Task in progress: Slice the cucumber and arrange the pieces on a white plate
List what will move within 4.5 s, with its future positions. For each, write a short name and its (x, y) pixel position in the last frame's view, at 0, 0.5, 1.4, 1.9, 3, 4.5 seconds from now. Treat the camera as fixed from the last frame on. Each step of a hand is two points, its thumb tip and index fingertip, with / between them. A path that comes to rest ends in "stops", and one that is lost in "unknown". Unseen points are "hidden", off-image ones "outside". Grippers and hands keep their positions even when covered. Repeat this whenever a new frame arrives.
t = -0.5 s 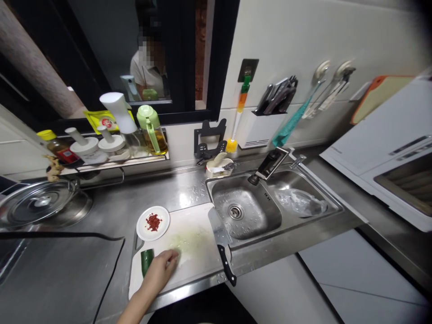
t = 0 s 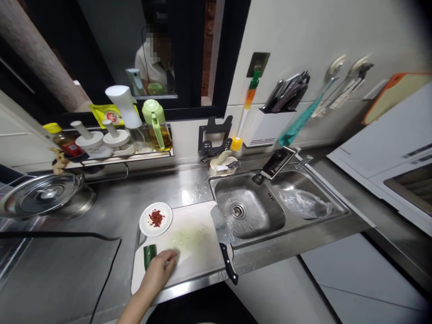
green cucumber piece: (150, 256) (150, 256) (150, 256) (150, 256) (150, 256) (189, 242)
black-handled kitchen knife: (223, 242) (223, 242) (223, 242) (223, 242) (223, 242) (205, 240)
left hand: (175, 257)/(178, 258) (166, 258)/(170, 259) (161, 261)/(166, 259) (161, 262)/(165, 262) (151, 260)/(149, 258) (188, 244)/(187, 232)

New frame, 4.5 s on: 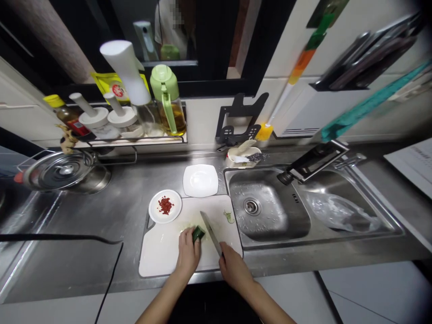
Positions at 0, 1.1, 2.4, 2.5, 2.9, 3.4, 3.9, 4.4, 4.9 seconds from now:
black-handled kitchen knife: (213, 237) (211, 244) (210, 243) (210, 243) (208, 240) (205, 235) (203, 233) (213, 247) (213, 248)
right hand: (223, 256)/(218, 244) (237, 264)/(220, 249) (234, 258)/(219, 251) (233, 256)/(219, 251) (229, 252)/(216, 247) (222, 245)/(213, 241) (220, 244)/(212, 241) (237, 263)/(222, 253) (238, 264)/(223, 256)

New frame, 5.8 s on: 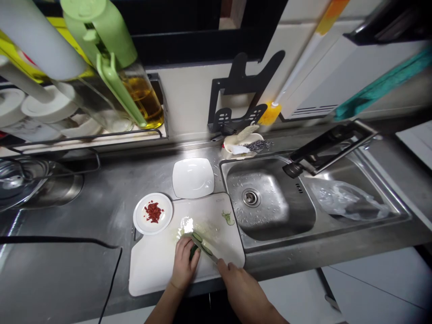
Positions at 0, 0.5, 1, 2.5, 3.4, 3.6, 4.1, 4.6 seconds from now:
black-handled kitchen knife: (210, 253) (207, 249) (202, 243) (212, 257) (206, 249) (204, 247) (200, 242) (198, 238)
right hand: (237, 275)/(220, 265) (230, 269)/(218, 261) (223, 261)/(213, 255) (241, 281)/(223, 269) (230, 268)/(216, 261) (227, 264)/(215, 258) (220, 257)/(211, 253) (220, 256)/(209, 249)

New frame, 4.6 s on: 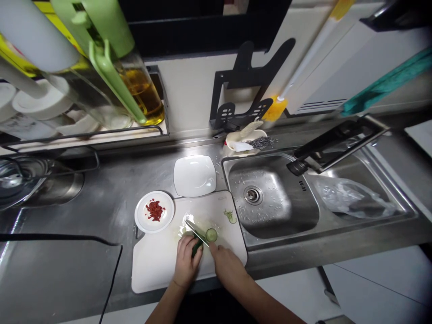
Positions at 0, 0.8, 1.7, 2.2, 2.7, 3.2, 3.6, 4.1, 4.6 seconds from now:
black-handled kitchen knife: (200, 237) (211, 254) (211, 253) (207, 247) (202, 241) (200, 238) (208, 233) (210, 253) (212, 255)
right hand: (222, 255)/(211, 248) (239, 275)/(222, 263) (237, 274)/(222, 266) (230, 267)/(218, 260) (223, 257)/(213, 252) (221, 254)/(212, 250) (227, 253)/(216, 242) (235, 272)/(222, 264) (240, 277)/(223, 265)

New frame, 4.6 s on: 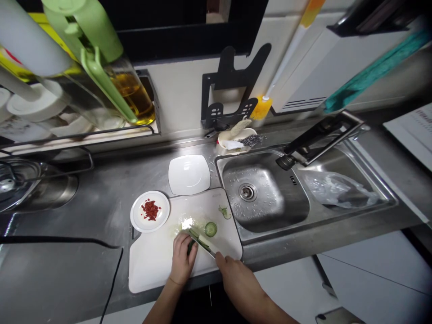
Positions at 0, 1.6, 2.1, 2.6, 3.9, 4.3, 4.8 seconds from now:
black-handled kitchen knife: (207, 249) (197, 237) (193, 232) (205, 228) (219, 251) (207, 245) (208, 252)
left hand: (193, 244)/(193, 238) (193, 244)/(193, 238) (194, 243)/(193, 237) (193, 243)/(193, 236) (198, 223)/(199, 224) (193, 246)/(192, 239) (193, 245)/(192, 240)
right hand: (234, 268)/(219, 259) (218, 253)/(209, 249) (213, 247)/(204, 243) (220, 246)/(213, 241) (245, 271)/(231, 262) (230, 266)/(218, 255) (235, 275)/(218, 259)

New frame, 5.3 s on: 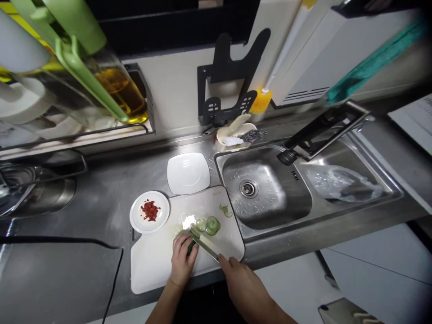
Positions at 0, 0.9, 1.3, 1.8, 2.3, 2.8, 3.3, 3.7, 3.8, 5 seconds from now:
black-handled kitchen knife: (209, 250) (206, 247) (202, 243) (198, 238) (193, 234) (206, 246) (209, 251) (208, 250) (208, 250) (198, 238)
right hand: (236, 273)/(219, 257) (233, 267)/(218, 259) (227, 263)/(215, 259) (219, 255)/(210, 251) (212, 247)/(205, 245) (230, 265)/(217, 258) (235, 272)/(221, 264) (234, 271)/(219, 263) (234, 270)/(219, 263) (218, 254)/(210, 251)

